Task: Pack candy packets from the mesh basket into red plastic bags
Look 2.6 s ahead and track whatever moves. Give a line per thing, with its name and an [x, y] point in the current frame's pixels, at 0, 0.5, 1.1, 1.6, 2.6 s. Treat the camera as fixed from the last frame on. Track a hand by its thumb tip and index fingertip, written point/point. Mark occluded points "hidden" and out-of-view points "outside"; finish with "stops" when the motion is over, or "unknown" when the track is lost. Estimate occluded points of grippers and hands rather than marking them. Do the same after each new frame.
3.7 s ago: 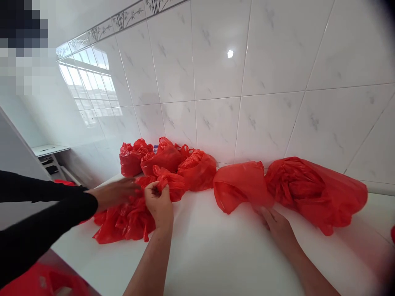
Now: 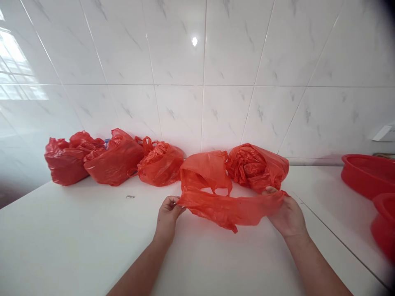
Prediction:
red plastic bag: [230, 209] [228, 250] [236, 241] [233, 243] [227, 242]
left hand: [183, 201]/[180, 204] [189, 205]/[186, 207] [224, 252]/[215, 253] [207, 231]/[218, 222] [199, 215]/[200, 206]

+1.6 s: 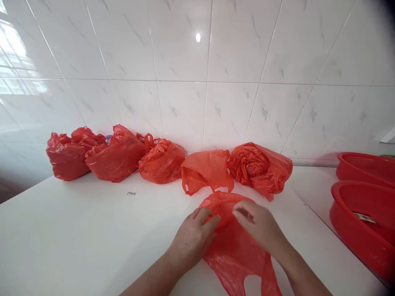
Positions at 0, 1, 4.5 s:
left hand: [209, 230]/[220, 221] [201, 213]/[201, 204] [199, 213]/[196, 197]
right hand: [237, 212]/[233, 212] [323, 199]/[332, 188] [297, 228]/[287, 226]

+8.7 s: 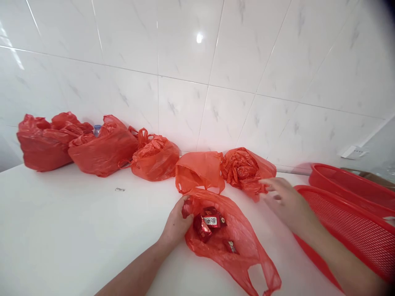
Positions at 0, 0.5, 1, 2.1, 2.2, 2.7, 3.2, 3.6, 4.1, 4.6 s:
red plastic bag: [225, 236] [225, 235] [223, 237] [232, 216] [224, 219] [221, 231] [223, 232] [224, 224] [223, 237] [215, 236]
red mesh basket: [355, 234] [355, 234] [388, 255] [326, 222] stops
left hand: [191, 215]/[192, 196] [191, 214]/[191, 196] [192, 213]/[190, 196] [190, 206]/[184, 189] [189, 207]/[180, 186] [204, 229]/[222, 221] [200, 216]/[201, 213] [198, 208]/[197, 213] [206, 215]/[201, 221] [195, 205]/[193, 211]

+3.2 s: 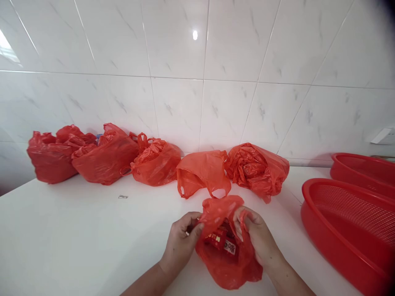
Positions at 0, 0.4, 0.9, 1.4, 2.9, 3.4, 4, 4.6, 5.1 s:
red plastic bag: [227, 243] [228, 235] [228, 250] [217, 248] [227, 263] [226, 259] [223, 252] stops
left hand: [201, 223]/[203, 220] [197, 216]/[196, 222] [206, 224]/[202, 230] [194, 213]/[192, 219] [211, 235]/[212, 242] [204, 235]/[207, 243] [213, 239]/[215, 246] [216, 242]/[214, 249] [212, 237]/[212, 244]
right hand: [240, 211]/[241, 227] [255, 201]/[245, 200] [235, 219]/[227, 210] [226, 230]/[227, 234] [225, 231]/[214, 225] [217, 237]/[221, 244] [229, 244]/[214, 225] [230, 232]/[220, 228] [227, 221]/[225, 221]

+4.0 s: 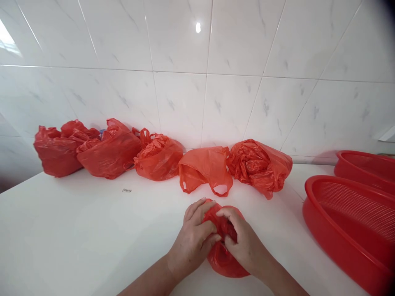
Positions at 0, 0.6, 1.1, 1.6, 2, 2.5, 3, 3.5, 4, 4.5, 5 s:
red plastic bag: [225, 244] [224, 244] [227, 244] [239, 216] [244, 217] [227, 239] [170, 223] [91, 217] stops
red plastic bag: hidden hidden hidden hidden hidden hidden hidden hidden hidden [206, 198] [223, 209]
translucent orange-red plastic bag: [205, 169] [205, 169] [205, 169] [205, 169] [205, 169] [205, 169] [205, 169] [205, 169] [205, 169] [217, 169] [209, 169]
left hand: [215, 232]/[216, 238] [217, 234]/[215, 241] [213, 230]/[213, 237] [212, 235]/[212, 243] [215, 238]/[210, 246] [219, 257]/[224, 228] [148, 230]/[158, 227] [150, 204]/[152, 191] [193, 193]/[195, 184] [211, 214]/[207, 191] [202, 187]/[197, 174]
right hand: [230, 237]/[216, 219] [231, 226]/[222, 221] [229, 215]/[227, 215] [257, 201]/[263, 198] [258, 200]/[263, 199] [240, 205]/[238, 207] [238, 205]/[236, 206] [219, 212]/[212, 209] [211, 192]/[211, 177] [206, 193]/[203, 190] [230, 194]/[224, 197]

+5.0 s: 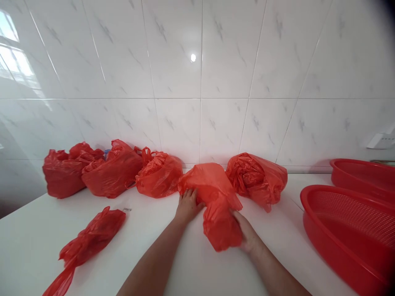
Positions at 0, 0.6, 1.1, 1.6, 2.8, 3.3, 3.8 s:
red plastic bag: [222, 224] [222, 229] [228, 223] [218, 218] [228, 231] [221, 228] [215, 232]
left hand: [202, 202]/[197, 188] [212, 217]/[216, 209] [211, 229]/[218, 225] [192, 219]/[194, 220] [219, 241]/[219, 219] [193, 212]/[191, 223] [205, 219]/[203, 222]
right hand: [228, 208]/[222, 212] [237, 236]/[228, 211] [246, 216]/[262, 196] [259, 209]/[258, 208] [237, 225]/[237, 226] [249, 217]/[246, 214] [227, 237]/[223, 216]

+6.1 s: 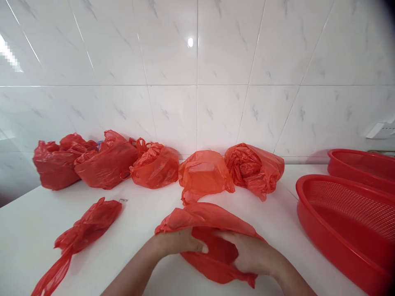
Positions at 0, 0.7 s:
right hand: [239, 262]/[214, 237] [231, 211]/[233, 217]

